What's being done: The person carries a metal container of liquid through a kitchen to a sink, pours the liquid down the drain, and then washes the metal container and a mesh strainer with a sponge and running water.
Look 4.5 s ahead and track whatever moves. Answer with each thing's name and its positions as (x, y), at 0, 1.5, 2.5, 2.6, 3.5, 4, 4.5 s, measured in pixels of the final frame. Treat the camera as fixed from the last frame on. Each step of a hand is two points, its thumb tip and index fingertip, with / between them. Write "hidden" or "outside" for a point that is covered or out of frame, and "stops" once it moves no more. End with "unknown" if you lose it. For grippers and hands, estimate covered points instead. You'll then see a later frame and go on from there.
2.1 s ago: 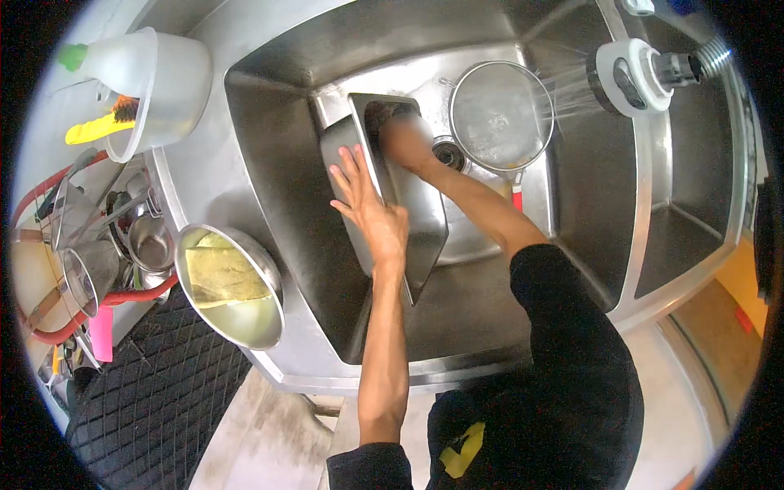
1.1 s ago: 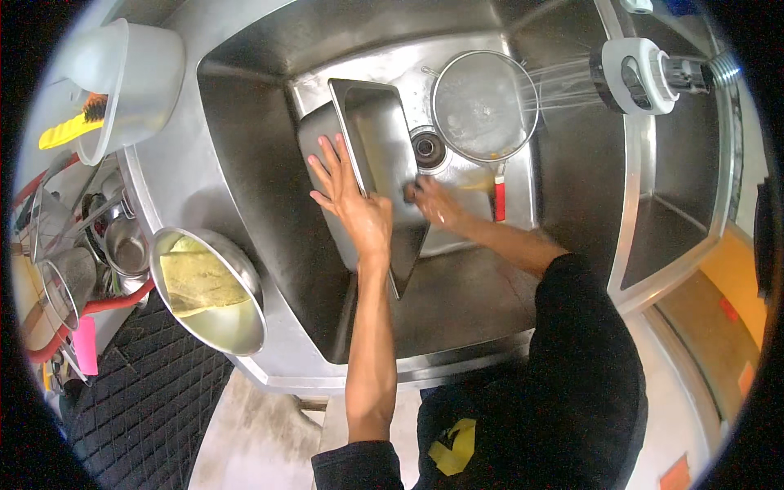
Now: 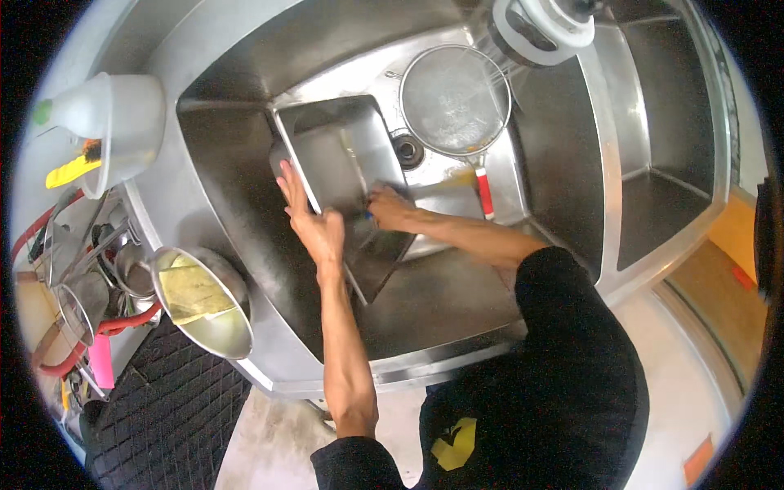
rectangular stainless steel pan: (343, 186) (374, 188) (377, 187) (381, 180) (374, 187) (380, 185) (386, 180)
blue scouring sponge: (374, 205) (380, 222) (422, 208) (401, 220) (436, 204) (393, 128) (293, 162)
left hand: (324, 205)/(293, 158) (352, 227)/(320, 224) (340, 225)/(321, 220) (345, 219)/(324, 215) (335, 222)/(321, 222) (338, 228)/(315, 222) (342, 221)/(322, 219)
right hand: (381, 216)/(376, 209) (378, 224)/(371, 218) (418, 222)/(420, 222) (401, 235)/(404, 235) (433, 231)/(433, 224) (392, 135)/(383, 125) (299, 180)/(285, 174)

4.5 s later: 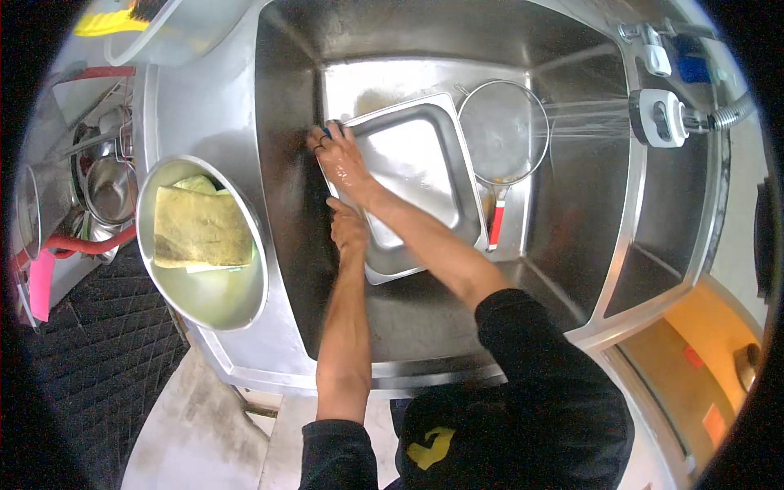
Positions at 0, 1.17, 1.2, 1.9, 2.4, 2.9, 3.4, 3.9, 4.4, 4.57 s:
rectangular stainless steel pan: (408, 184) (411, 179) (409, 180) (401, 187) (406, 186) (392, 184) (389, 171) (388, 175) (395, 206) (398, 222)
blue scouring sponge: (328, 132) (397, 258) (415, 250) (325, 149) (490, 180) (463, 205) (397, 257) (386, 225) (393, 88) (394, 124)
left hand: (351, 210)/(329, 202) (358, 210)/(329, 195) (357, 211)/(328, 198) (328, 204)/(334, 210) (366, 225)/(344, 208) (474, 277)/(449, 239) (378, 274)/(383, 240) (365, 287)/(374, 253) (374, 297)/(387, 265) (377, 292)/(391, 259)
right hand: (327, 152)/(316, 141) (405, 272)/(390, 263) (414, 265)/(399, 257) (332, 169)/(318, 162) (483, 178)/(491, 170) (453, 217)/(462, 211) (405, 248)/(400, 224) (385, 231)/(376, 206) (373, 101)/(393, 94) (393, 139)/(406, 133)

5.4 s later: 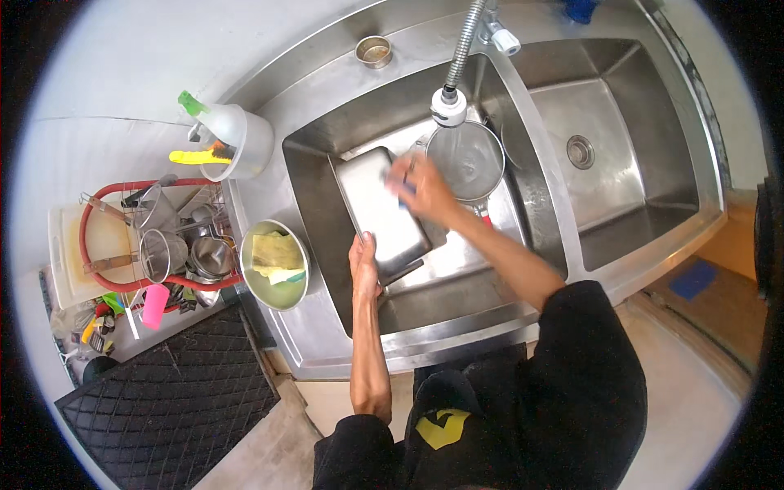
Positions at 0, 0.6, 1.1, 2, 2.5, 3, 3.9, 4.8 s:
rectangular stainless steel pan: (383, 213) (389, 228) (402, 243) (376, 236) (363, 240) (365, 208) (381, 235) (365, 241)
blue scouring sponge: (397, 186) (374, 210) (383, 177) (378, 180) (403, 147) (449, 201) (421, 159) (404, 240)
left hand: (362, 232)/(374, 225) (373, 255)/(376, 240) (398, 282)/(392, 265) (338, 278)/(348, 282) (296, 322)/(302, 315) (276, 286)/(286, 262) (296, 284)/(305, 267) (318, 278)/(333, 275)
right hand: (391, 194)/(391, 180) (373, 220)/(364, 205) (367, 186)/(383, 178) (375, 192)/(376, 179) (387, 162)/(383, 159) (439, 190)/(435, 186) (396, 165)/(398, 157) (393, 226)/(399, 213)

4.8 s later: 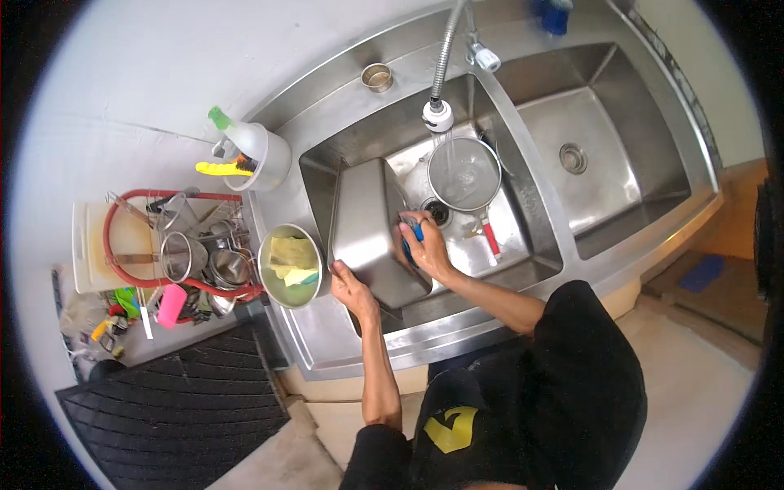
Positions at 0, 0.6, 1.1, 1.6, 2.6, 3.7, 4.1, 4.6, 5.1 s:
rectangular stainless steel pan: (377, 235) (405, 222) (411, 235) (449, 210) (496, 187) (415, 185) (419, 190) (416, 179) (410, 182)
blue scouring sponge: (413, 236) (293, 272) (302, 286) stops
white faucet spray head on flexible hose: (437, 116) (437, 116) (437, 116) (437, 116) (437, 116) (436, 118) (425, 118) (422, 143) (418, 152)
left hand: (332, 267)/(346, 267) (408, 235)/(392, 224) (462, 251)/(453, 247) (494, 269)/(493, 255) (475, 243)/(475, 249) (397, 237)/(395, 237) (401, 243)/(398, 243) (403, 237)/(396, 242) (401, 236)/(397, 239)
right hand: (403, 223)/(408, 213) (296, 274)/(288, 262) (421, 191)/(445, 182) (499, 193)/(504, 186) (523, 196)/(531, 182) (446, 115)/(464, 85) (434, 107)/(448, 90) (439, 115)/(451, 103) (438, 118)/(452, 104)

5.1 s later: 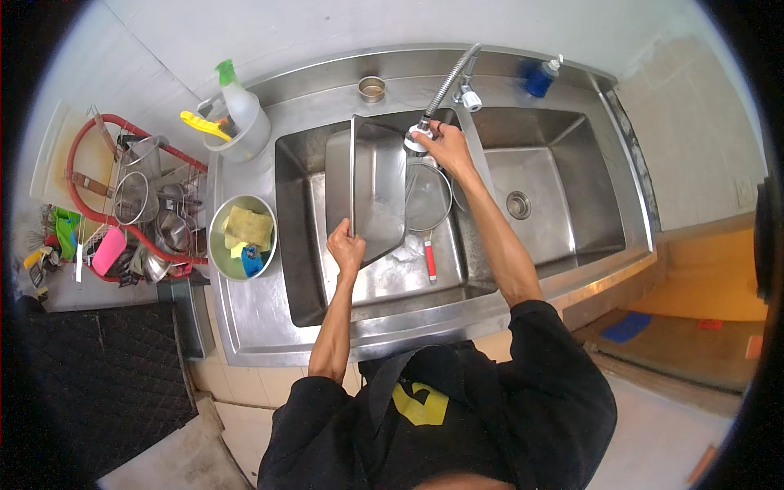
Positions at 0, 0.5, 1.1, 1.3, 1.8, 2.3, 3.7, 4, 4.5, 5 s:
rectangular stainless steel pan: (370, 189) (367, 213) (400, 237) (369, 238) (355, 229) (371, 226) (341, 205) (342, 219) (343, 224) (345, 209)
white faucet spray head on flexible hose: (418, 138) (420, 130) (420, 130) (420, 130) (420, 130) (438, 123) (445, 131) (440, 131) (432, 130) (422, 129)
left hand: (350, 237)/(347, 237) (361, 258)/(365, 254) (336, 248)/(349, 260) (319, 262)/(333, 259) (292, 225)/(303, 223) (356, 212)/(353, 203) (278, 198)/(283, 200) (270, 207)/(276, 205) (264, 232)/(268, 227) (279, 200)/(285, 202)
right hand: (412, 136)/(425, 129) (404, 155)/(389, 165) (459, 187)/(451, 190) (436, 192)/(432, 195) (407, 155)/(424, 130) (398, 140)/(409, 126) (401, 145)/(421, 127) (400, 142)/(420, 125) (403, 142)/(419, 124) (395, 139)/(409, 126)

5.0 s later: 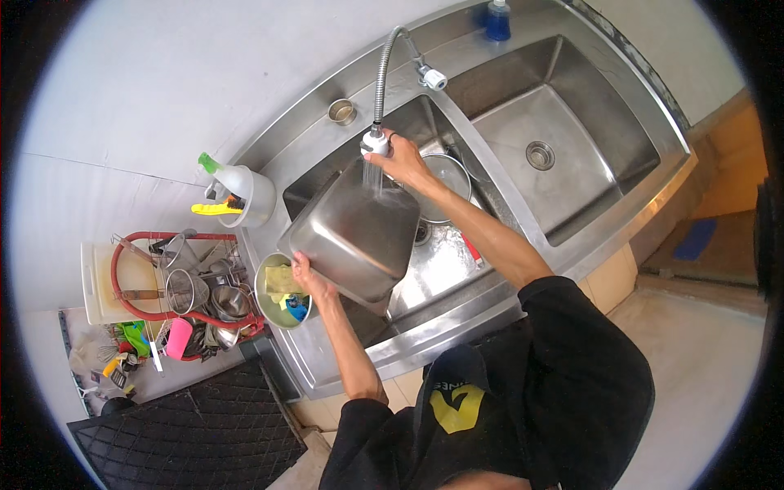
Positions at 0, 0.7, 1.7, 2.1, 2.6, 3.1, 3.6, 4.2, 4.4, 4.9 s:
rectangular stainless steel pan: (355, 238) (381, 236) (409, 193) (376, 199) (403, 187) (356, 227) (354, 236) (346, 223) (318, 277) (302, 405)
left hand: (293, 254)/(300, 253) (418, 244)/(409, 224) (395, 246)/(388, 238) (366, 254)/(351, 234) (377, 238)/(361, 210) (416, 260)/(371, 232) (440, 243)/(397, 219) (416, 268)/(357, 246) (338, 338)/(299, 334) (343, 442)/(321, 439)
right hand: (365, 158)/(375, 139) (391, 189)/(413, 164) (467, 202)/(459, 176) (441, 187)/(429, 168) (452, 197)/(444, 180) (415, 255)/(413, 236) (418, 250)/(415, 231) (393, 242)/(389, 232) (371, 234)/(368, 221) (441, 212)/(448, 204)

